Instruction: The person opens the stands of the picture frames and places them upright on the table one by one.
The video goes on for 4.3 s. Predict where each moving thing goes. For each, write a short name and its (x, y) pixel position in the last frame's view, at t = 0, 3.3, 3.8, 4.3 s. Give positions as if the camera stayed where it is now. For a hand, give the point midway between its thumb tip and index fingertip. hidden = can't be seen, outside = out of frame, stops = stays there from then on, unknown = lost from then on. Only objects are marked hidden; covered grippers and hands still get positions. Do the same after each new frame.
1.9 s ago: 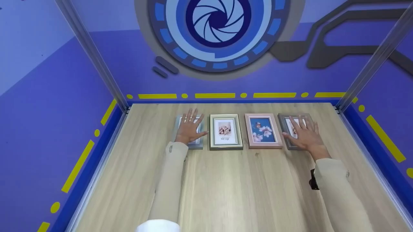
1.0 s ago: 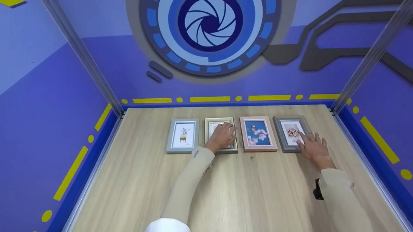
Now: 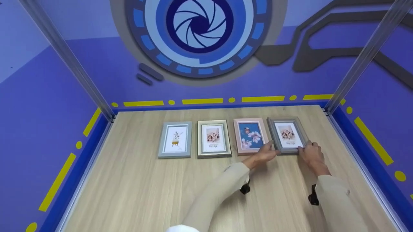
gray picture frame with a bouquet print: (288, 135) (259, 130) (245, 132) (236, 137)
left hand: (279, 147) (247, 144) (234, 149) (226, 154)
right hand: (306, 148) (276, 143) (265, 139) (255, 143)

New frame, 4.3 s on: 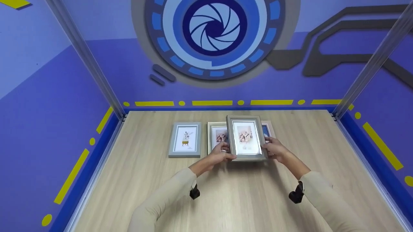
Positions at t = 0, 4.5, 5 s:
gray picture frame with a bouquet print: (246, 138) (257, 139) (253, 140)
left hand: (236, 154) (238, 150) (245, 148)

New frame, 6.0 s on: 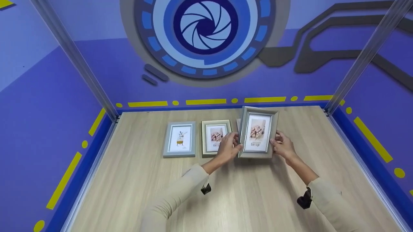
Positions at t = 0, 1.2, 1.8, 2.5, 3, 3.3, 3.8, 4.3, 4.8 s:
gray picture frame with a bouquet print: (257, 132) (296, 126) (305, 133) stops
pink picture frame with a blue blossom print: (239, 126) (239, 126) (239, 126) (239, 126) (239, 126) (239, 126) (239, 126) (252, 129) (252, 127)
left hand: (243, 143) (276, 140) (288, 150) (290, 152) (290, 151) (284, 152) (260, 151) (249, 148) (250, 147)
right hand: (275, 137) (314, 130) (326, 137) (324, 137) (326, 135) (324, 126) (271, 133) (268, 138) (267, 139)

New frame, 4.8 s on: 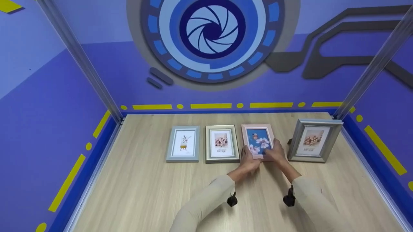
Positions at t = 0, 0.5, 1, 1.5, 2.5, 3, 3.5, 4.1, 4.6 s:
pink picture frame with a blue blossom print: (259, 142) (260, 144) (257, 146) (256, 146) (247, 154) (251, 154) (252, 152) (252, 150) (255, 149)
left hand: (255, 154) (248, 153) (243, 157) (242, 159) (233, 168) (237, 164) (244, 160) (247, 161) (249, 163)
right hand: (273, 146) (274, 146) (274, 146) (271, 148) (261, 157) (259, 160) (256, 161) stops

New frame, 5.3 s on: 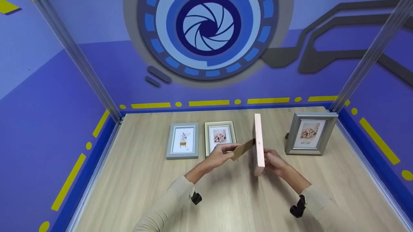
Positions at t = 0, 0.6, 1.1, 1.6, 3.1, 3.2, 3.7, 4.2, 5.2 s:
pink picture frame with a blue blossom print: (259, 144) (257, 144) (256, 143) (260, 138) (266, 131) stops
left hand: (241, 152) (240, 151) (247, 154) (246, 150) (251, 141) (251, 141) (247, 143) (221, 150) (210, 148)
right hand: (259, 157) (259, 155) (264, 149) (273, 143) (282, 138) (282, 138) (283, 145) (261, 162) (236, 143)

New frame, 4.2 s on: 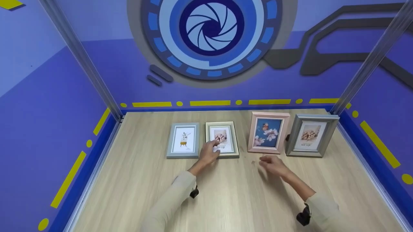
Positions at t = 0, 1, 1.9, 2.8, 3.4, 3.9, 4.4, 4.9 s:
gold picture frame with a bouquet print: (221, 139) (221, 139) (224, 144) (225, 146) (228, 147) (233, 146) (238, 145) (240, 145)
left hand: (222, 150) (211, 148) (208, 150) (210, 153) (216, 155) (230, 153) (237, 151) (238, 153)
right hand: (262, 163) (237, 143) (241, 148) (244, 152) (240, 156) (238, 156) (237, 158) (239, 161)

